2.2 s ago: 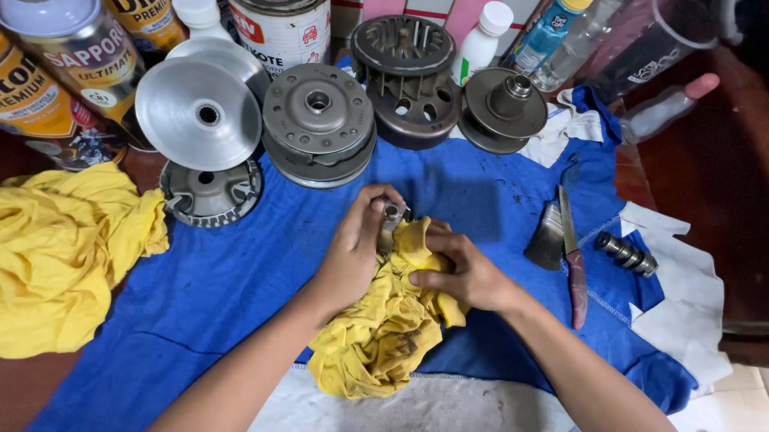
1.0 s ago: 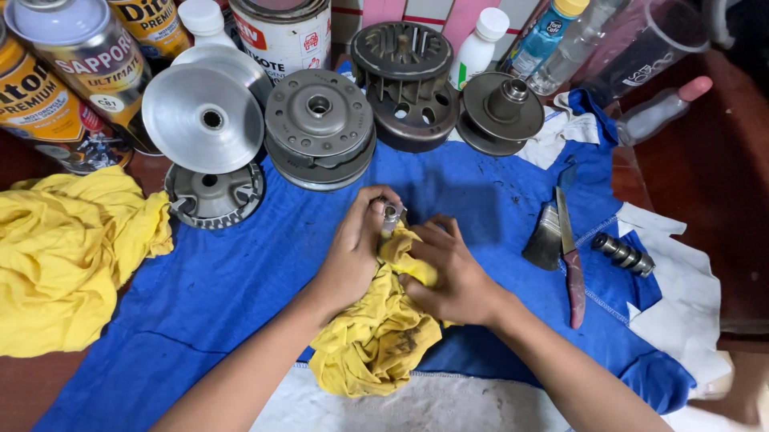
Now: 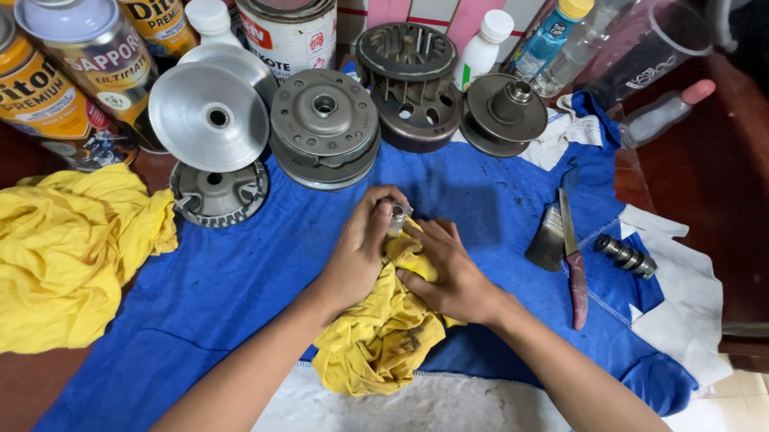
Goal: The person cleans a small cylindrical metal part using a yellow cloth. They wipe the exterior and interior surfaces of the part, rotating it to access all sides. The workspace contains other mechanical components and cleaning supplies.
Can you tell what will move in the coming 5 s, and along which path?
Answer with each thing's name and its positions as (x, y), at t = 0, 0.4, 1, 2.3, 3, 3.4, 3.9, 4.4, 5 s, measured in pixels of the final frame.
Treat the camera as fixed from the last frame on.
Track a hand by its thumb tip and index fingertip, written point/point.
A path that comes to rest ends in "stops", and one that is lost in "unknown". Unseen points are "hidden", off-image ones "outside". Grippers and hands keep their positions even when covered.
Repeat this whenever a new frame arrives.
right hand: (401, 279)/(405, 248) (402, 283)/(427, 279) (403, 266)/(426, 265) (403, 265)/(410, 239) (406, 264)/(425, 267) (409, 261)/(421, 256) (406, 260)/(415, 257) (406, 259)/(408, 251) (404, 264)/(402, 226)

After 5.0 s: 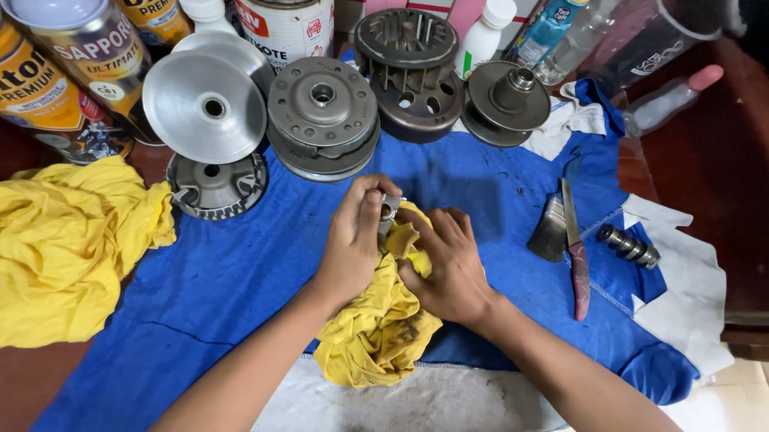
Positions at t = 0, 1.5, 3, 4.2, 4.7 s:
small metal piston: (386, 212) (392, 218) (414, 228) (397, 213) (396, 219)
grease-stained yellow cloth: (380, 314) (384, 314) (393, 324) (386, 317) (382, 319)
left hand: (371, 195)/(399, 195) (383, 201)/(409, 206) (418, 244)/(434, 218) (384, 203)/(408, 188) (386, 207)/(411, 196)
right hand: (404, 257)/(402, 218) (396, 273)/(403, 256) (423, 239)/(412, 239) (402, 271)/(389, 235) (401, 258)/(404, 226)

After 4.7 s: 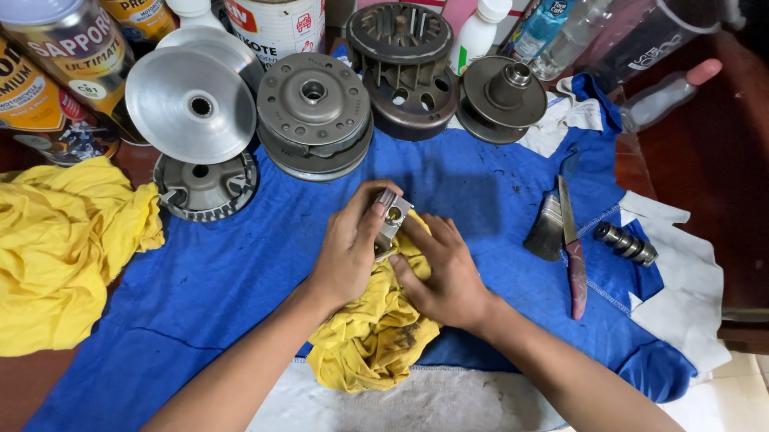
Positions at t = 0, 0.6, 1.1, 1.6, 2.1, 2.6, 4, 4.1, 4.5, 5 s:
left hand: (377, 207)/(403, 195) (380, 205)/(403, 196) (384, 204)/(401, 195) (371, 193)/(394, 196) (380, 199)/(396, 199) (384, 206)/(396, 197) (382, 207)/(395, 202) (381, 207)/(395, 199) (381, 207)/(393, 195) (392, 215)/(393, 195)
right hand: (394, 258)/(397, 225) (405, 280)/(388, 240) (391, 269)/(387, 243) (408, 255)/(398, 216) (408, 262)/(394, 229) (402, 263)/(391, 226) (393, 270)/(388, 253) (396, 272)/(385, 252) (392, 286)/(375, 246) (404, 283)/(381, 246)

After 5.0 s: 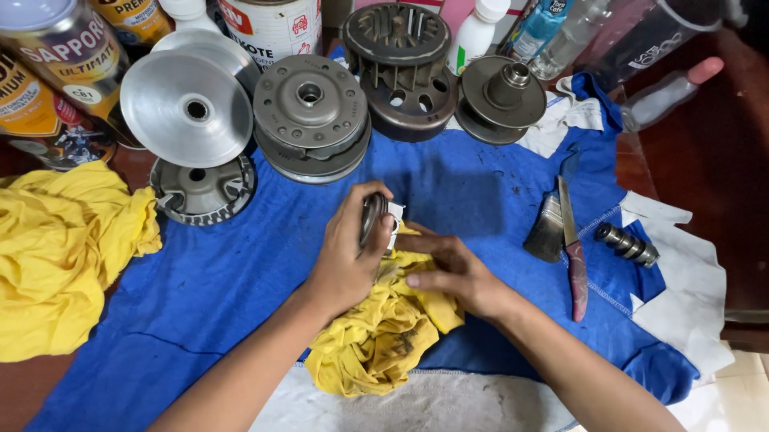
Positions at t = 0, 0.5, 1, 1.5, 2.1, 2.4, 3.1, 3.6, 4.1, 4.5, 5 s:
left hand: (390, 218)/(392, 198) (388, 221)/(383, 192) (391, 224)/(390, 198) (385, 228)/(392, 200) (380, 218)/(396, 199) (377, 216)/(391, 196) (389, 221)/(403, 203) (389, 217)/(401, 201) (358, 196)/(387, 191) (379, 208)/(398, 205) (374, 205)/(395, 206)
right hand: (403, 286)/(380, 248) (439, 265)/(393, 235) (428, 272)/(386, 239) (450, 239)/(397, 216) (451, 243)/(399, 219) (451, 242)/(398, 216) (456, 242)/(403, 222) (461, 246)/(414, 221) (415, 260)/(397, 228) (394, 263)/(393, 228) (393, 261)/(393, 226)

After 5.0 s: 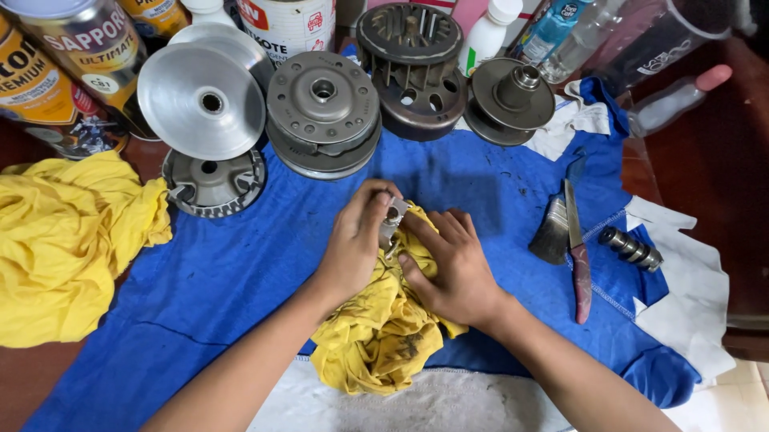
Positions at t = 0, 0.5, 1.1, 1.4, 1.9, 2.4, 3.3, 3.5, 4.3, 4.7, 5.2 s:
left hand: (383, 200)/(404, 202) (378, 197)/(397, 200) (382, 201)/(402, 204) (385, 201)/(402, 202) (385, 201)/(408, 204) (395, 211)/(407, 201) (372, 203)/(389, 190) (379, 211)/(394, 195) (383, 211)/(397, 193) (362, 200)/(388, 189) (371, 205)/(389, 193)
right hand: (400, 256)/(401, 222) (398, 259)/(398, 227) (393, 272)/(385, 248) (397, 274)/(384, 246) (398, 281)/(388, 243) (448, 261)/(396, 235) (420, 273)/(391, 239) (407, 285)/(385, 245) (406, 284)/(383, 250) (408, 281)/(382, 243) (400, 274)/(385, 233)

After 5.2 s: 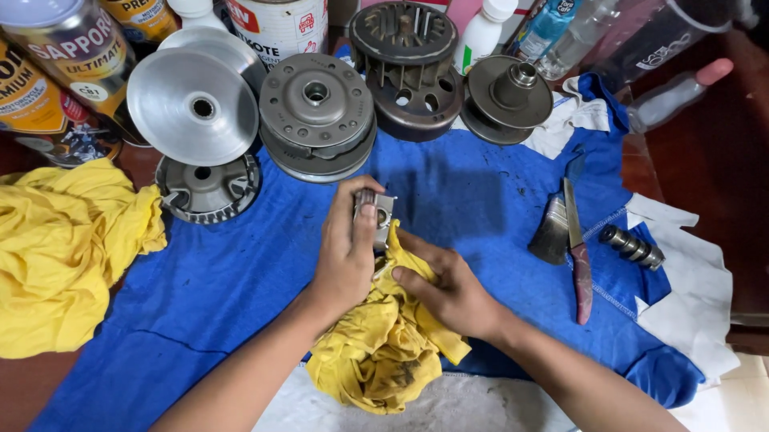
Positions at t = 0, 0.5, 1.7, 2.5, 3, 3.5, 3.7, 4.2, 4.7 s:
left hand: (365, 208)/(384, 195) (368, 208)/(386, 198) (369, 208)/(393, 208) (371, 206)/(395, 209) (369, 205)/(393, 206) stops
right hand: (396, 276)/(381, 234) (404, 277)/(386, 250) (399, 270)/(386, 232) (397, 272)/(391, 232) (399, 269)/(392, 224) (400, 267)/(395, 224) (400, 267)/(398, 224) (403, 269)/(392, 227) (399, 277)/(386, 220)

